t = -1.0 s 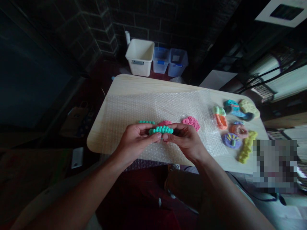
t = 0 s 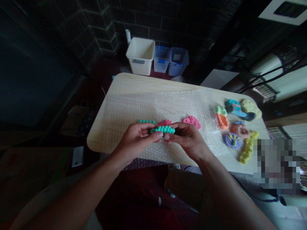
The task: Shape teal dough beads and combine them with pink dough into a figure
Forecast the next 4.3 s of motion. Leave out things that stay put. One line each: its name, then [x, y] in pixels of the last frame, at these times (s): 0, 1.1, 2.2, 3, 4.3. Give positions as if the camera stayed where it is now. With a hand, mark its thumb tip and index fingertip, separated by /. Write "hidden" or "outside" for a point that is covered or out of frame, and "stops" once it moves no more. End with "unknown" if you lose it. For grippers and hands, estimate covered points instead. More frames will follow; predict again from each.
right hand: [164, 138]/[165, 131] [165, 132]/[165, 123] [164, 132]/[163, 126] [164, 129]/[163, 125] [161, 132]/[161, 128]

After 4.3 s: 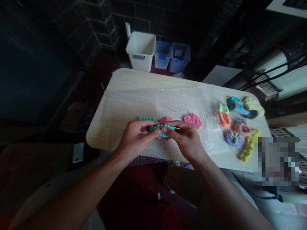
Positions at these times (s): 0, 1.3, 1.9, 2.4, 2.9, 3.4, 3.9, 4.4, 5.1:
left hand: [168, 130]/[166, 124] [167, 132]/[167, 125] [167, 133]/[166, 126] [167, 131]/[166, 125] [167, 131]/[166, 125] [165, 131]/[167, 122] [167, 135]/[167, 124] [167, 137]/[163, 118] [164, 138]/[162, 120]
right hand: [161, 129]/[162, 125] [162, 132]/[163, 125] [163, 132]/[162, 124] [162, 130]/[163, 128] [162, 133]/[161, 127] [167, 129]/[162, 124] [163, 131]/[162, 125] [164, 136]/[164, 117] [162, 137]/[164, 123]

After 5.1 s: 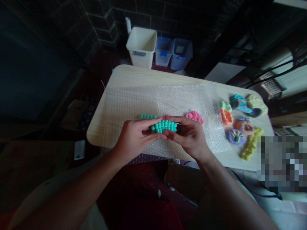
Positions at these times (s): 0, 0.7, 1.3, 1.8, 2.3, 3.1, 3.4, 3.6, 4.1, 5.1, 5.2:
teal dough bead cluster: [164, 127] [164, 123] [159, 124] [104, 107] [123, 116] [150, 120] [150, 117] [153, 116] [159, 116] stops
single row of teal dough beads: [149, 116] [149, 116] [149, 116] [149, 116] [145, 105] [156, 117] [152, 114] [152, 112] hidden hidden hidden
left hand: [166, 136]/[164, 118] [166, 130]/[165, 115] [161, 127]/[160, 120] [102, 105]/[102, 105] [116, 107]/[118, 110] [150, 111]/[154, 114] [157, 117]/[159, 115] [158, 117]/[160, 112] [159, 122]/[157, 108] [160, 123]/[157, 113] [160, 124]/[156, 113]
right hand: [164, 135]/[166, 120] [167, 131]/[168, 115] [161, 129]/[163, 117] [149, 119]/[148, 115] [151, 111]/[153, 105] [159, 122]/[155, 119] [158, 122]/[155, 117] [158, 119]/[162, 102] [161, 121]/[161, 112] [157, 126]/[160, 114] [159, 125]/[160, 113]

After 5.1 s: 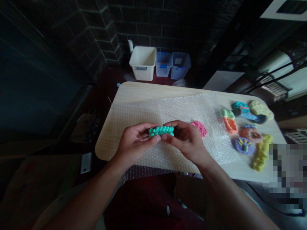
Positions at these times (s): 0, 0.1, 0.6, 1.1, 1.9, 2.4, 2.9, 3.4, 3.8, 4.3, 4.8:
left hand: [163, 137]/[160, 127] [164, 138]/[159, 127] [160, 139]/[157, 128] [158, 141]/[155, 130] [161, 137]/[157, 128] [161, 137]/[157, 127] [160, 138]/[157, 127] [162, 138]/[158, 129] stops

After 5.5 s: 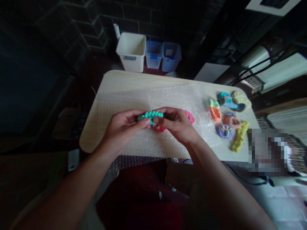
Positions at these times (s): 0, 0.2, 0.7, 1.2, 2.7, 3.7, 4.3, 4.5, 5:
teal dough bead cluster: [151, 117] [151, 116] [152, 117] [155, 117] [154, 113] [156, 120] [152, 115] stops
left hand: [152, 121]/[149, 115] [154, 119]/[151, 114] [155, 122]/[151, 115] [153, 120]/[153, 112] [153, 121]/[150, 110] [157, 127]/[154, 117] [155, 123]/[150, 112] [155, 123]/[150, 112] [154, 120]/[151, 113]
right hand: [152, 120]/[152, 116] [152, 120]/[153, 115] [153, 120]/[154, 116] [161, 118]/[156, 110] [166, 109]/[166, 103] [155, 132]/[157, 116] [159, 124]/[161, 105] [158, 125]/[159, 106] [156, 127]/[156, 109]

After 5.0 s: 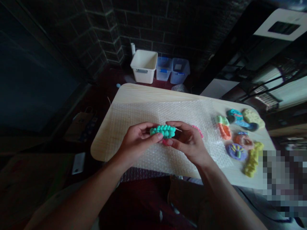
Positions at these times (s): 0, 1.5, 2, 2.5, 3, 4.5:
left hand: [165, 136]/[161, 128] [166, 144]/[164, 126] [166, 141]/[165, 126] [167, 143]/[165, 125] [167, 145]/[167, 129] [166, 145]/[168, 132]
right hand: [166, 143]/[167, 124] [167, 144]/[170, 124] [169, 142]/[172, 125] [168, 144]/[169, 125] [168, 146]/[170, 128] [167, 146]/[170, 131]

